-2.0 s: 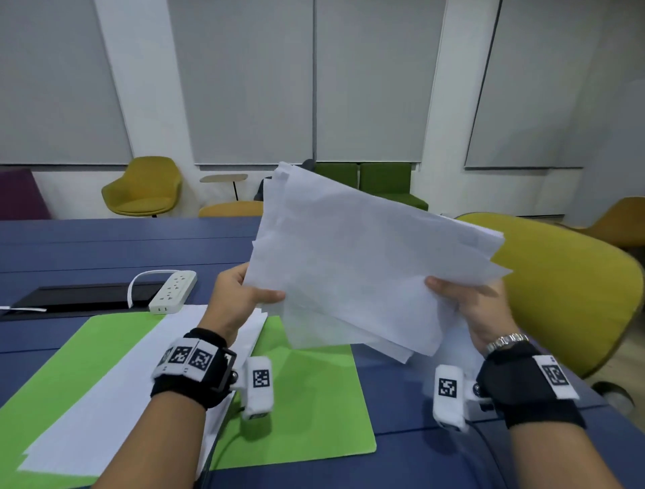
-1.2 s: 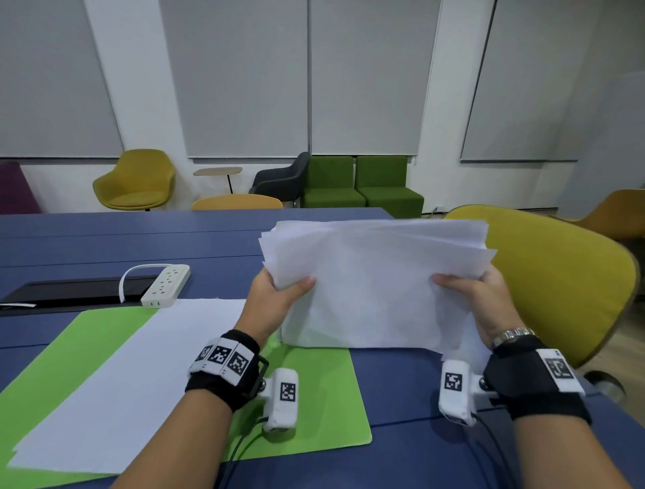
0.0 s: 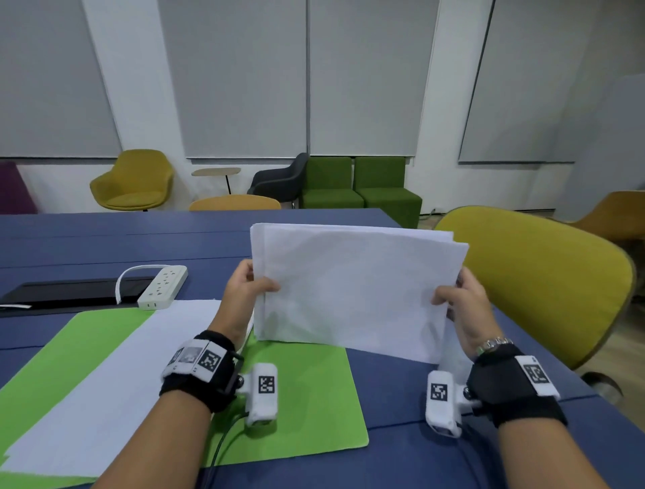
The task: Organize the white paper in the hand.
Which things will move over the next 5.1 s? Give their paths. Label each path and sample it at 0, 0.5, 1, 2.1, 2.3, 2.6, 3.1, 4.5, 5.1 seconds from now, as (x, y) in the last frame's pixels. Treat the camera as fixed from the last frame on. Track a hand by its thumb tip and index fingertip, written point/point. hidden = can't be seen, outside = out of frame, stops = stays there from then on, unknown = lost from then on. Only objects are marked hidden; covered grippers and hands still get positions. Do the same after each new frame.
thick stack of white paper: (357, 289) (362, 253) (357, 267) (375, 289) (376, 289) (374, 294) (371, 279) (378, 274) (373, 275)
left hand: (279, 286)/(275, 266) (287, 259)/(281, 238) (287, 284)/(282, 262) (308, 295)/(306, 269) (307, 296)/(305, 274) (306, 298)/(304, 283) (307, 290)/(303, 261) (308, 287)/(303, 259) (302, 289)/(299, 263)
right hand: (432, 299)/(431, 272) (428, 263)/(438, 237) (418, 282)/(424, 260) (439, 289)/(443, 267) (441, 293)/(443, 273) (441, 291)/(444, 276) (433, 284)/(432, 264) (446, 291)/(449, 276) (442, 293)/(445, 279)

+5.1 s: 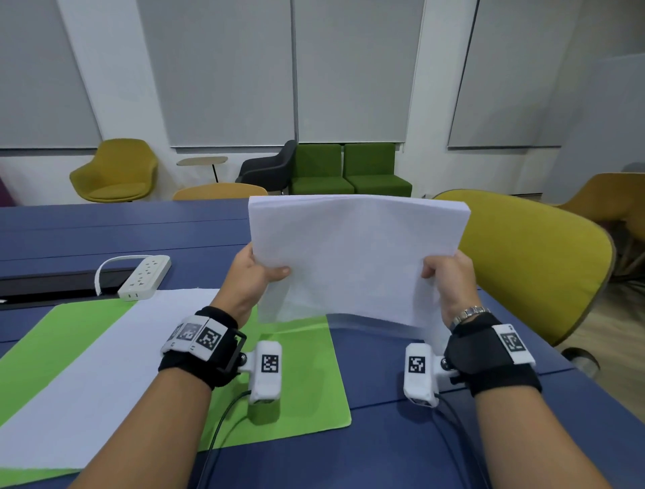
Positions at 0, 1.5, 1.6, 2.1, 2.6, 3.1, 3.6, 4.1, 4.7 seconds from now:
thick stack of white paper: (357, 259) (382, 200) (384, 204) (381, 211) (370, 231) (347, 249) (353, 264) (281, 231) (280, 253)
thin stack of white paper: (109, 375) (109, 375) (122, 387) (119, 388) (104, 438) (173, 235) (253, 266) hidden hidden
left hand: (286, 275)/(282, 249) (167, 301)/(165, 300) (140, 337)/(116, 329) (143, 343)/(108, 331) (129, 333)/(123, 321) (156, 200)/(175, 164) (241, 270)/(215, 252) (234, 228)/(226, 209) (245, 255)/(230, 230)
right hand: (425, 275)/(429, 261) (385, 222)/(409, 217) (385, 227)/(403, 220) (379, 235)/(399, 224) (374, 247)/(393, 232) (351, 264)/(360, 243) (319, 283)/(311, 258) (340, 217)/(342, 204) (331, 267)/(341, 245)

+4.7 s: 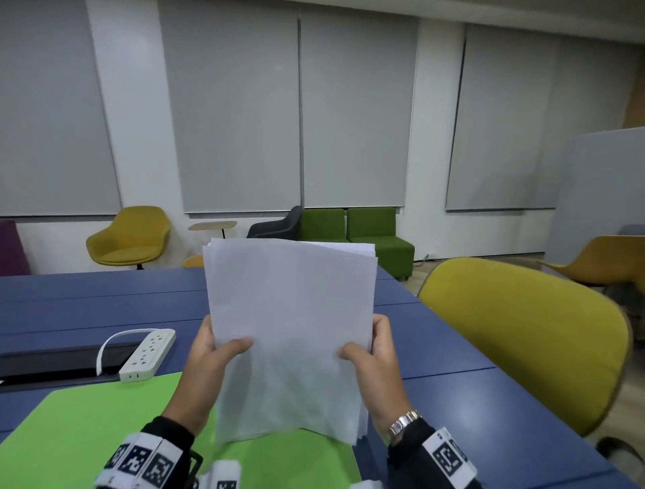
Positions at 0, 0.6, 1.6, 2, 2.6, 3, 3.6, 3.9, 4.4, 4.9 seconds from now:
thick stack of white paper: (290, 338) (298, 335) (389, 309) (426, 328) (424, 329) (427, 319) (423, 312) (427, 317) (460, 300) (445, 343)
left hand: (255, 339)/(241, 312) (260, 346)/(244, 322) (329, 329)/(328, 300) (376, 359)/(369, 327) (374, 368)/(370, 332) (377, 357)/(372, 324) (375, 361)/(373, 326) (373, 363)/(373, 331) (347, 316)/(364, 295) (359, 313)/(311, 253)
right hand: (341, 353)/(350, 329) (345, 338)/(359, 316) (436, 316)/(441, 288) (472, 355)/(482, 339) (465, 368)/(465, 343) (467, 361)/(477, 334) (468, 368)/(473, 345) (468, 369)/(474, 350) (514, 317)/outside (506, 356)/(521, 345)

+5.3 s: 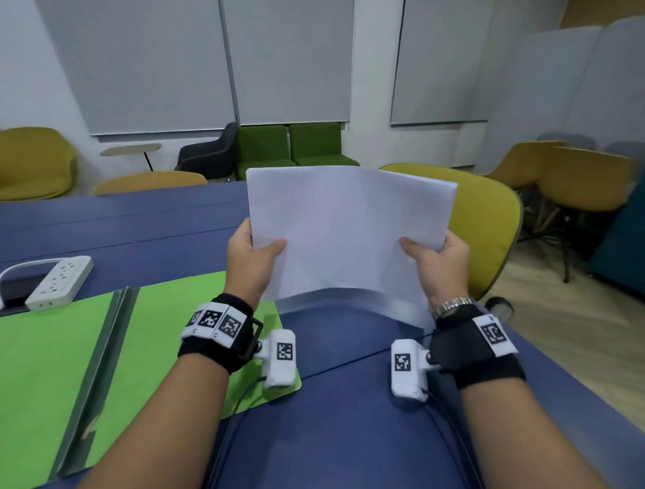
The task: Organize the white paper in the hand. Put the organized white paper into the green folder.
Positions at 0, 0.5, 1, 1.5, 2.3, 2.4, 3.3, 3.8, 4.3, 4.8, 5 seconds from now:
thick stack of white paper: (349, 234) (358, 244) (364, 243) (367, 249) (369, 253) (369, 253) (214, 189) (195, 194) (225, 287) (224, 334) (223, 337)
left hand: (282, 244)/(277, 221) (289, 248)/(281, 224) (302, 259)/(293, 237) (302, 267)/(299, 241) (303, 271)/(298, 248) (305, 274)/(301, 248) (200, 261)/(210, 257) (37, 261)/(55, 271) (64, 467)/(95, 381) outside/(106, 388) outside/(110, 370)
right hand: (400, 243)/(410, 233) (420, 241)/(435, 223) (417, 257)/(427, 237) (426, 259)/(434, 238) (432, 266)/(438, 249) (432, 270)/(436, 253) (256, 232)/(270, 223) (245, 223)/(252, 210) (273, 303)/(278, 289) (280, 343)/(275, 332) (280, 346)/(274, 336)

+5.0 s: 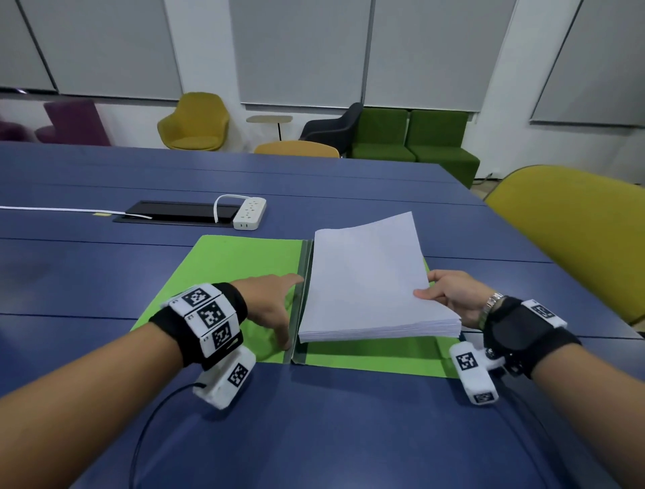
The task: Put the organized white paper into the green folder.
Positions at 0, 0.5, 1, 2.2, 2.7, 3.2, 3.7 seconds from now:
thick stack of white paper: (371, 280) (369, 292) (368, 299) (366, 298) (366, 298) hidden hidden
green folder: (298, 300) (298, 300) (298, 300) (288, 295) (376, 291) (375, 305) (375, 305)
left hand: (284, 348)/(298, 277) (311, 325)/(315, 286) (310, 332)/(316, 292) (179, 239)/(163, 235) (360, 183)/(357, 199) (339, 316)/(338, 282) (346, 320)/(339, 283)
right hand: (418, 299)/(416, 290) (416, 302)/(414, 291) (409, 302)/(427, 284) (405, 311)/(414, 294) (466, 276)/(459, 280) (402, 317)/(407, 298) (403, 323)/(408, 299)

